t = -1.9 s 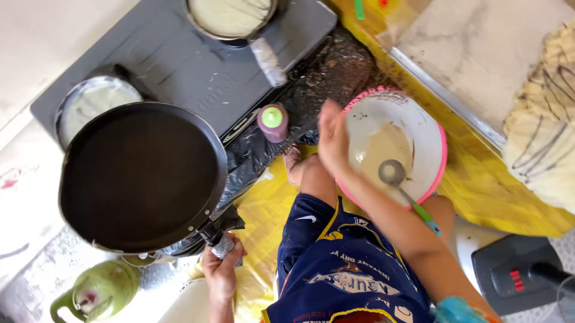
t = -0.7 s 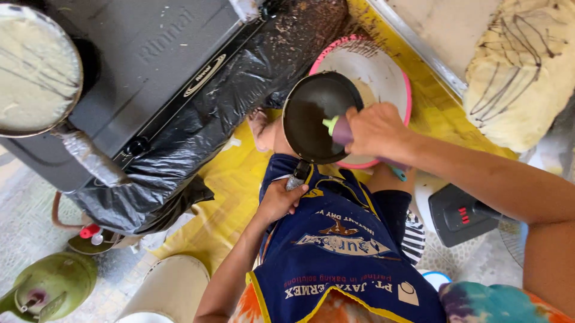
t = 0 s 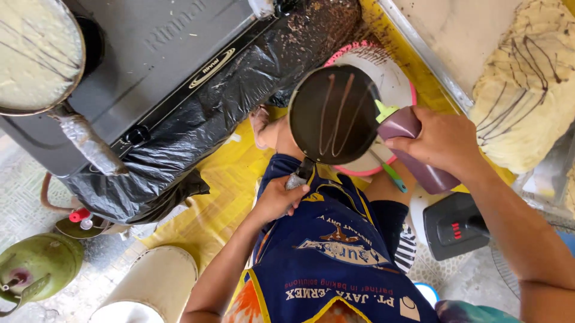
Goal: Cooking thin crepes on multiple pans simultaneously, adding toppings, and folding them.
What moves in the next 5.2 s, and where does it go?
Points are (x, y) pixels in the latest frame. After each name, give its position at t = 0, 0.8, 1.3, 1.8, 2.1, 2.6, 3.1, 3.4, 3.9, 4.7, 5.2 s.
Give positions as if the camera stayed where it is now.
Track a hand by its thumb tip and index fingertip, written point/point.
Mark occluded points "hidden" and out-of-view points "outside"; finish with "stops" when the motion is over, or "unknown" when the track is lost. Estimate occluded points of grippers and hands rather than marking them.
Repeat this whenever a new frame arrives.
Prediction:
black frying pan with wrapped handle: (335, 114) (293, 87) (374, 115) (386, 105) (402, 107) (402, 97) (382, 93) (417, 66) (428, 141) (462, 137) (460, 135)
squeeze bottle with green cap: (415, 148) (303, 96) (239, 67) stops
ladle with green handle: (386, 168) (384, 149) (402, 133) (400, 147) (418, 151) (439, 125) (448, 102) (442, 122) (422, 132) (457, 124) (473, 118)
left hand: (306, 187)/(301, 194) (278, 200)/(274, 192) (316, 183)/(308, 192) (318, 162)/(303, 170) (326, 146)/(306, 145) (337, 134)/(326, 148) (330, 153)/(328, 163) (355, 147)/(349, 154) (366, 153)/(348, 165) (367, 185)/(358, 189) (364, 183)/(355, 183)
right hand: (387, 142)/(408, 117) (373, 145)/(382, 133) (406, 155)/(412, 145) (420, 176)/(419, 164) (447, 185)/(447, 168) (462, 179)/(468, 154) (475, 162)/(482, 138) (482, 188)/(487, 164) (449, 184)/(457, 164) (493, 190)/(499, 169) (503, 191)/(512, 171)

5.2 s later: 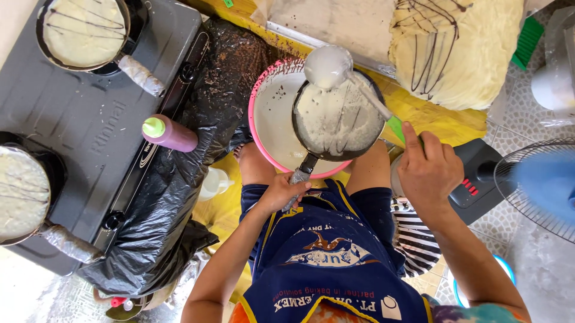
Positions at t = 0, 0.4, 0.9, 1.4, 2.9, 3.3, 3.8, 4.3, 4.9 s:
black frying pan with wrapped handle: (339, 115) (329, 116) (325, 118) (299, 106) (94, 25) (89, 25) (90, 29) stops
black frying pan with wrapped handle: (84, 30) (84, 30) (84, 30) (84, 30) (306, 6) outside outside (255, 11) (265, 73)
ladle with green handle: (359, 92) (367, 89) (359, 98) (343, 150) stops
thin crepe with chocolate lines: (84, 30) (84, 30) (84, 30) (84, 30) (302, 11) outside outside outside outside
left hand: (309, 184)/(304, 187) (303, 183)/(299, 186) (299, 182)/(293, 186) (275, 180)/(268, 180) (147, 49)/(160, 62) (133, 54)/(167, 64) (255, 127)/(273, 141) (312, 118)/(307, 110) (276, 157)/(276, 163)
right hand: (414, 145)/(405, 125) (419, 142)/(412, 124) (406, 146)/(403, 127) (365, 156)/(363, 149) (361, 90)/(341, 91) (442, 92)/(437, 81) (482, 63)/(509, 26) (311, 106)/(302, 127) (423, 17)/(422, 16)

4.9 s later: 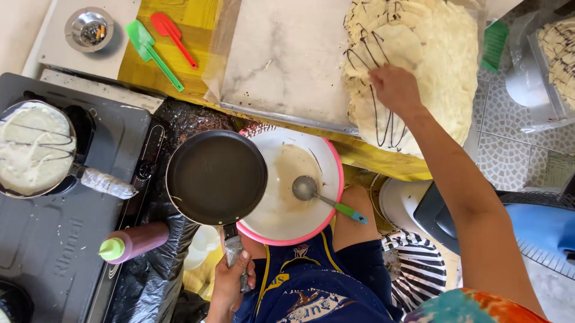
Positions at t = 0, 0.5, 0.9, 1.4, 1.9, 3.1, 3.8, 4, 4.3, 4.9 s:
black frying pan with wrapped handle: (217, 177) (227, 178) (226, 180) (151, 210) (177, 213) (208, 242) (240, 240) (199, 246) outside (187, 244)
squeeze bottle with green cap: (135, 242) (135, 242) (135, 242) (135, 242) (135, 242) (281, 262) (326, 258) (283, 224) (153, 229) (137, 228)
thin crepe with chocolate lines: (382, 56) (379, 59) (380, 76) stops
left hand: (246, 252)/(247, 256) (252, 251)/(253, 255) (252, 253)/(252, 256) (210, 291)/(207, 290) (217, 289)/(205, 293) (234, 302)/(239, 308) (256, 296)/(260, 302) (225, 312)/(234, 313) outside outside
right hand: (374, 80)/(373, 77) (374, 77)/(373, 78) (373, 98)/(374, 90) (201, 229)/(192, 223) (305, 278)/(307, 272) (258, 294)/(242, 245) (300, 280)/(299, 243) (250, 242)/(251, 194) (135, 263)/(131, 226) (348, 213)/(354, 201)

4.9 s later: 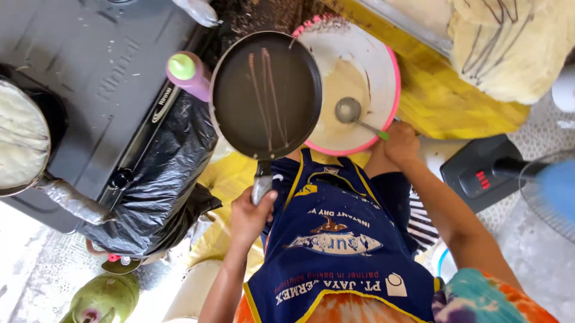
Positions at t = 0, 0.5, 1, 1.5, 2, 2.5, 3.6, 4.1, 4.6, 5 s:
black frying pan with wrapped handle: (265, 95) (304, 102) (322, 86) (339, 82) (316, 71) (347, 55) (359, 97) (371, 100) (354, 92) (358, 102)
ladle with green handle: (366, 125) (375, 112) (389, 117) (379, 100) (381, 64) (368, 93) (403, 87) (415, 80) (376, 133) (369, 131)
left hand: (274, 193)/(269, 197) (291, 174)/(284, 187) (290, 147)/(271, 153) (307, 129)/(302, 149) (290, 134)/(298, 148) (324, 127)/(324, 140) (321, 151)/(313, 162) (330, 154)/(324, 163) (299, 146)/(283, 150) (300, 141)/(290, 147)
right hand: (392, 141)/(402, 131) (393, 134)/(396, 127) (430, 142)/(430, 126) (430, 142)/(430, 119) (429, 117)/(436, 86) (422, 146)/(423, 116) (434, 133)/(447, 115) (440, 135)/(455, 114) (392, 144)/(400, 136) (387, 148)/(389, 139)

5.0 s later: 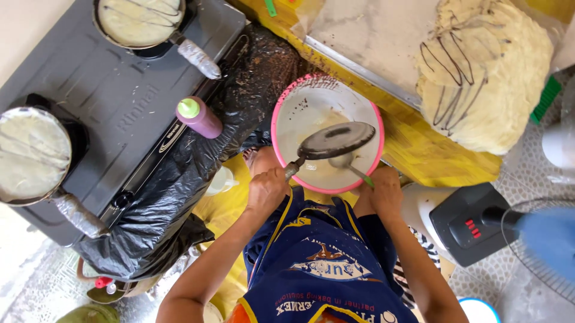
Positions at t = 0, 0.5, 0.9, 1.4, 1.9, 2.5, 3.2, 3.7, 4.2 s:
black frying pan with wrapped handle: (139, 16) (139, 16) (139, 16) (139, 16) (139, 16) (139, 16) (139, 16) outside (3, 3)
black frying pan with wrapped handle: (336, 141) (332, 135) (324, 134) (218, 103) (23, 160) (20, 158) (33, 162) stops
black frying pan with wrapped handle: (31, 154) (31, 154) (31, 154) (2, 143) (206, 95) (294, 86) (339, 79) (264, 46) (153, 9)
left hand: (285, 173)/(276, 177) (276, 175)/(274, 176) (283, 191)/(278, 188) (217, 206)/(221, 207) (63, 209)/(83, 213) (58, 203)/(83, 206) (237, 73)/(217, 92) (150, 33)/(171, 50) (123, 131)/(137, 142)
right hand: (370, 185)/(372, 177) (316, 184)/(315, 174) (177, 198)/(179, 191) (43, 197)/(42, 211) (265, 184)/(242, 172) (328, 192)/(308, 167) (356, 166)/(339, 150) (300, 107)/(284, 105) (186, 57)/(176, 61)

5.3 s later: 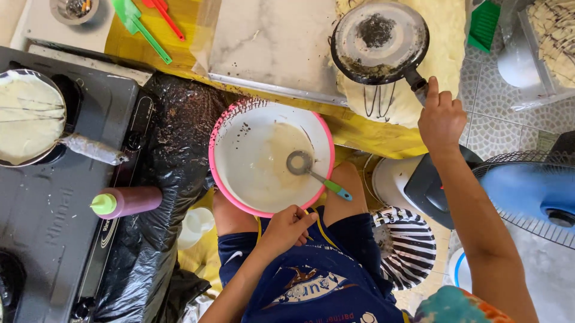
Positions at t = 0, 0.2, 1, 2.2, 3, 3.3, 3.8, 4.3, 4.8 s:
black frying pan with wrapped handle: (379, 42) (382, 29) (18, 319) (269, 182) (33, 273) (192, 191) (230, 188) (237, 173) (249, 160)
squeeze bottle with green cap: (128, 201) (128, 201) (123, 200) (338, 209) (181, 206) (128, 206) stops
ladle with green handle: (316, 175) (316, 175) (316, 175) (316, 175) (316, 175) (316, 175) (317, 153) (318, 166) (281, 168)
left hand: (315, 214)/(307, 221) (307, 211)/(300, 217) outside (269, 248)/(265, 257) outside (220, 283)/(219, 280) (231, 262)/(234, 272) (226, 239)/(215, 247) (234, 214)/(239, 228)
right hand: (436, 103)/(437, 78) (446, 91)/(449, 63) (124, 231)/(115, 183) (320, 228)/(331, 200) (181, 210)/(178, 180) (331, 185)/(336, 176) (335, 175)/(334, 162) (354, 185)/(350, 171) (334, 207)/(319, 185)

